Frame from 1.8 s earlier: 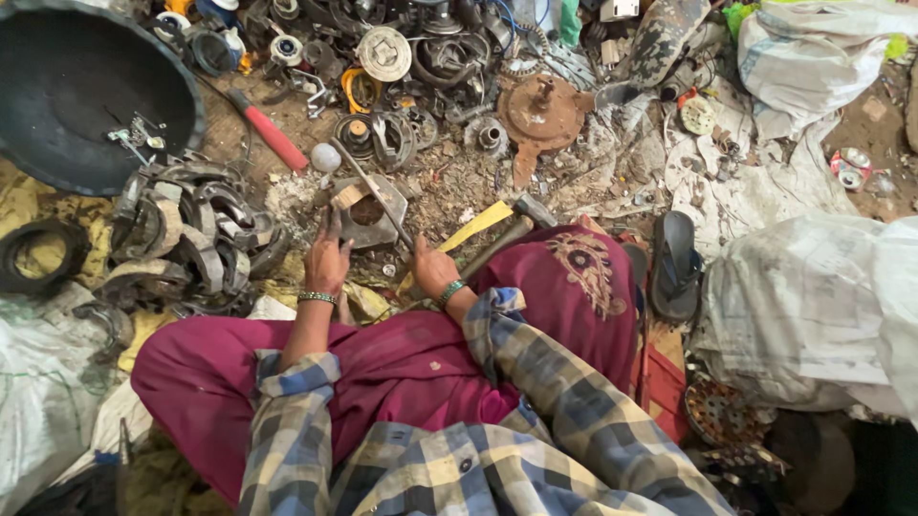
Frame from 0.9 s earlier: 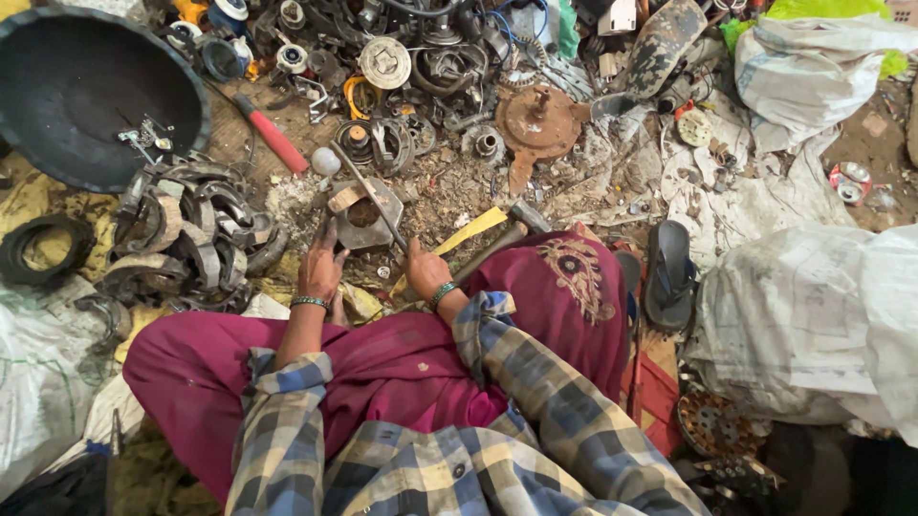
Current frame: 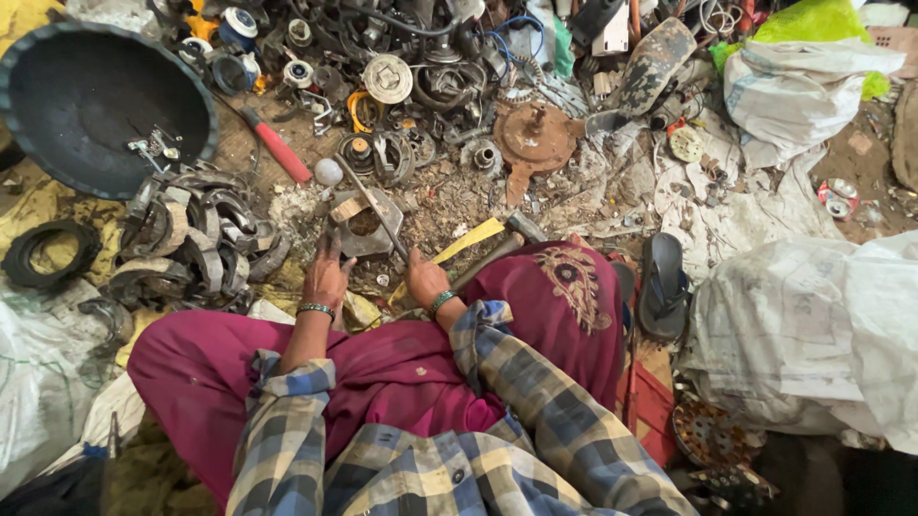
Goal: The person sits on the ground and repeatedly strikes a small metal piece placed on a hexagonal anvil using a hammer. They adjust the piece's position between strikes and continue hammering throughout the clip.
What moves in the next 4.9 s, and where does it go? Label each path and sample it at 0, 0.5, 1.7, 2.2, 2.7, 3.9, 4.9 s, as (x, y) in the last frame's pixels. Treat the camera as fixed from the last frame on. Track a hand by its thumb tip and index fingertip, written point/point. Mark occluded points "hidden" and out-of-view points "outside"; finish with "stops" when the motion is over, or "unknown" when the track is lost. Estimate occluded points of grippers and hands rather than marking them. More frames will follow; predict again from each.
left hand: (353, 259)/(336, 226) (355, 263)/(327, 233) (346, 222)/(335, 220) (336, 222)/(332, 204) (336, 221)/(337, 218) (335, 217)/(333, 195) (337, 227)/(333, 205)
right hand: (412, 266)/(417, 260) (409, 267)/(414, 263) (411, 266)/(413, 262) (409, 264)/(414, 263) (398, 263)/(405, 245) (402, 265)/(408, 256) (406, 275)/(419, 265)

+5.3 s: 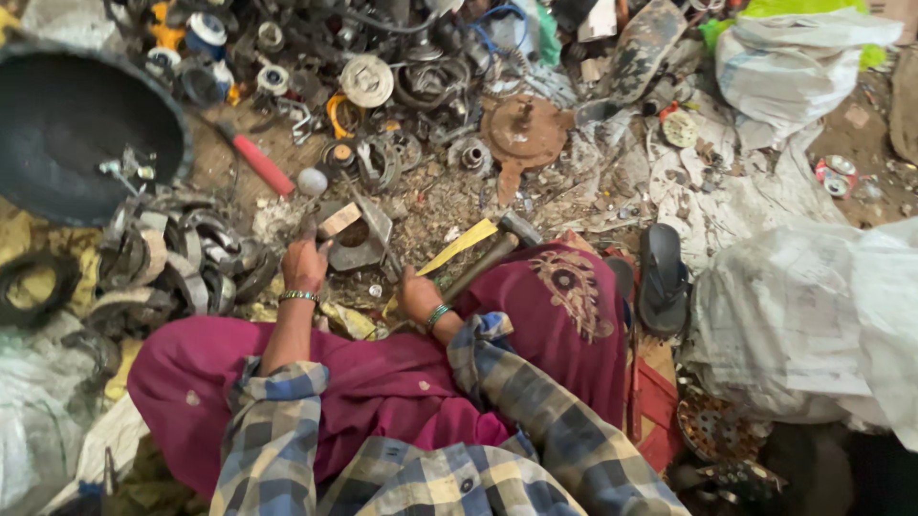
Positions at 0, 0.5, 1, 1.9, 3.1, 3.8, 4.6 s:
long curved metal chopping blade: (374, 229) (377, 230) (428, 162) (390, 170) (377, 171) (469, 127) (363, 213)
left hand: (327, 245)/(312, 224) (327, 238)/(318, 230) (324, 241)/(324, 245) (323, 236)/(328, 240) (323, 239)/(323, 235) (316, 231)/(323, 230) (317, 229)/(322, 230)
right hand: (399, 288)/(410, 276) (398, 289)/(410, 273) (395, 255)/(398, 246) (405, 260)/(414, 255) (400, 264)/(413, 249) (401, 242)/(413, 232) (397, 275)/(406, 262)

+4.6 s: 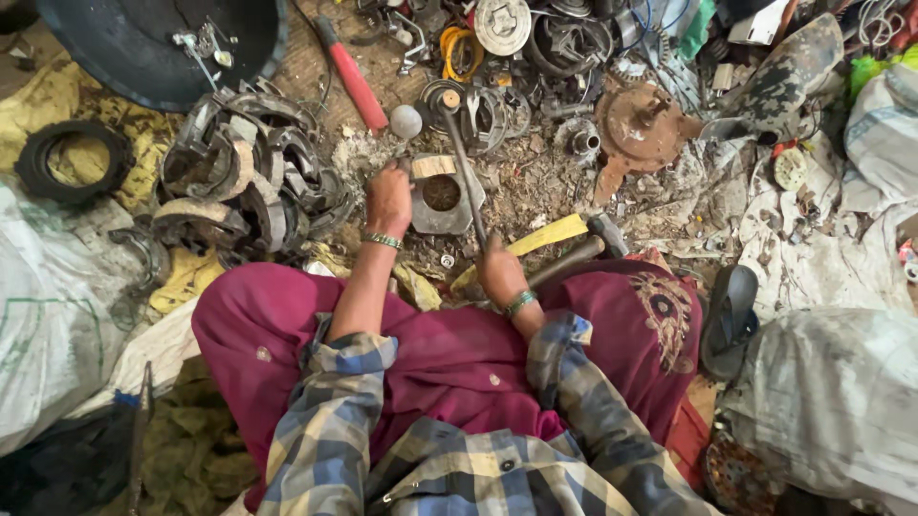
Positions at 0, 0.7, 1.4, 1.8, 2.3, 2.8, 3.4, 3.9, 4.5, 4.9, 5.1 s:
long curved metal chopping blade: (465, 175) (455, 177) (467, 194) (478, 197) (482, 201) (486, 202) (489, 203) (488, 207) (486, 202) stops
curved brake shoe with tan lining: (429, 168) (428, 173) (431, 170) (433, 182) (422, 193) (418, 194) (417, 202) (416, 201) (413, 194) stops
left hand: (408, 177)/(411, 178) (403, 184)/(408, 177) (419, 192)/(407, 177) (436, 197)/(425, 189) (408, 198)/(409, 198) (407, 198)/(409, 204) (403, 211)/(402, 213) (408, 205)/(403, 210) (399, 200)/(388, 229) (393, 196)/(389, 225) (400, 196)/(399, 213)
right hand: (481, 248)/(494, 238) (470, 260)/(485, 252) (482, 273)/(495, 263) stops

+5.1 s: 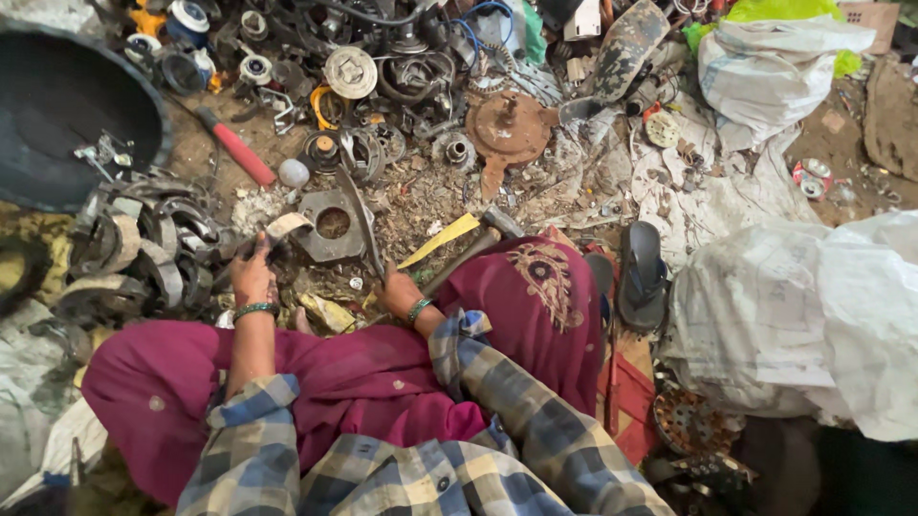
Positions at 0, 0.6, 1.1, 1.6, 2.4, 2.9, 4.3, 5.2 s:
long curved metal chopping blade: (363, 222) (358, 222) (330, 178) (340, 166) (309, 237) (325, 229) (296, 188) (296, 224)
left hand: (263, 232)/(271, 250) (260, 236)/(260, 243) (262, 230)/(266, 227) (257, 235)/(264, 237) (264, 236)/(266, 233) (262, 236)/(267, 238) (263, 234)/(259, 234) (261, 232)/(259, 233)
right hand: (375, 286)/(389, 271) (379, 290)/(388, 272) (336, 286)/(347, 257) (340, 278)/(351, 251) (347, 301)/(353, 275) (350, 287)/(357, 274) (333, 284)/(344, 259) (334, 290)/(343, 270)

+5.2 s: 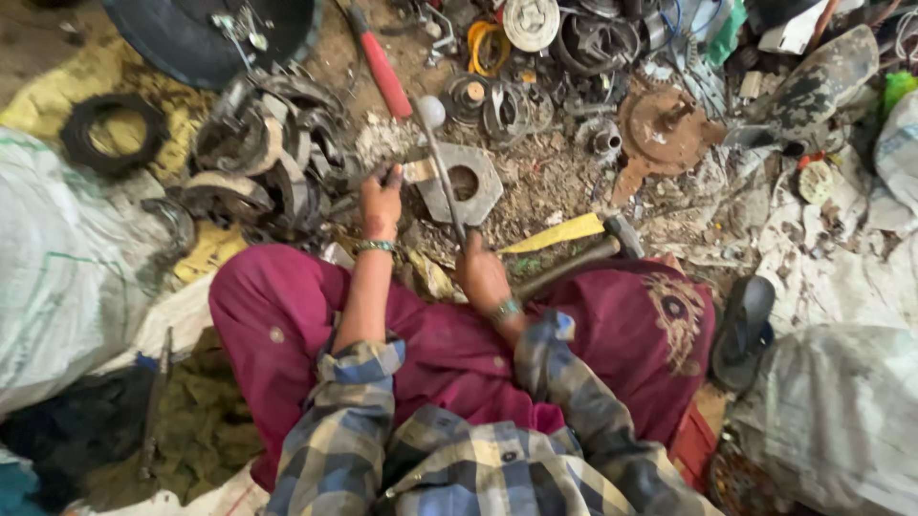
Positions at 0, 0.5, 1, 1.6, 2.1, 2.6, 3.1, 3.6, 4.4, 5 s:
long curved metal chopping blade: (442, 172) (447, 178) (508, 157) (478, 161) (595, 193) (659, 238) (606, 150) (493, 133) (569, 156) (535, 147)
right hand: (457, 250)/(472, 232) (457, 264)/(472, 242) (477, 235)/(492, 223) (471, 236)/(484, 231) (486, 237)/(493, 230) (499, 238)/(502, 235) (500, 236)/(515, 225) (482, 240)/(496, 228) (486, 244)/(499, 237) (477, 234)/(488, 221)

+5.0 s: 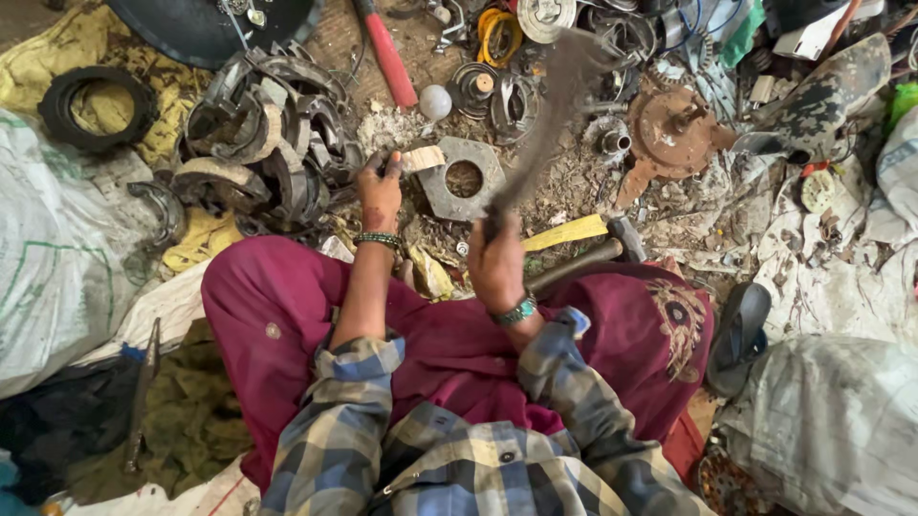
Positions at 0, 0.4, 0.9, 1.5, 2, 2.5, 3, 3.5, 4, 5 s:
long curved metal chopping blade: (545, 136) (511, 110) (467, 116) (528, 108) (467, 117) (459, 129) (463, 135) (461, 146) (452, 160) (443, 159)
right hand: (481, 223)/(493, 210) (481, 220)/(499, 202) (472, 227)/(489, 213) (494, 217)/(512, 202) (471, 230)/(489, 214) (469, 240)/(485, 221) (474, 239)/(486, 225) (472, 242)/(494, 217) (454, 261)/(478, 236) (469, 234)/(477, 225)

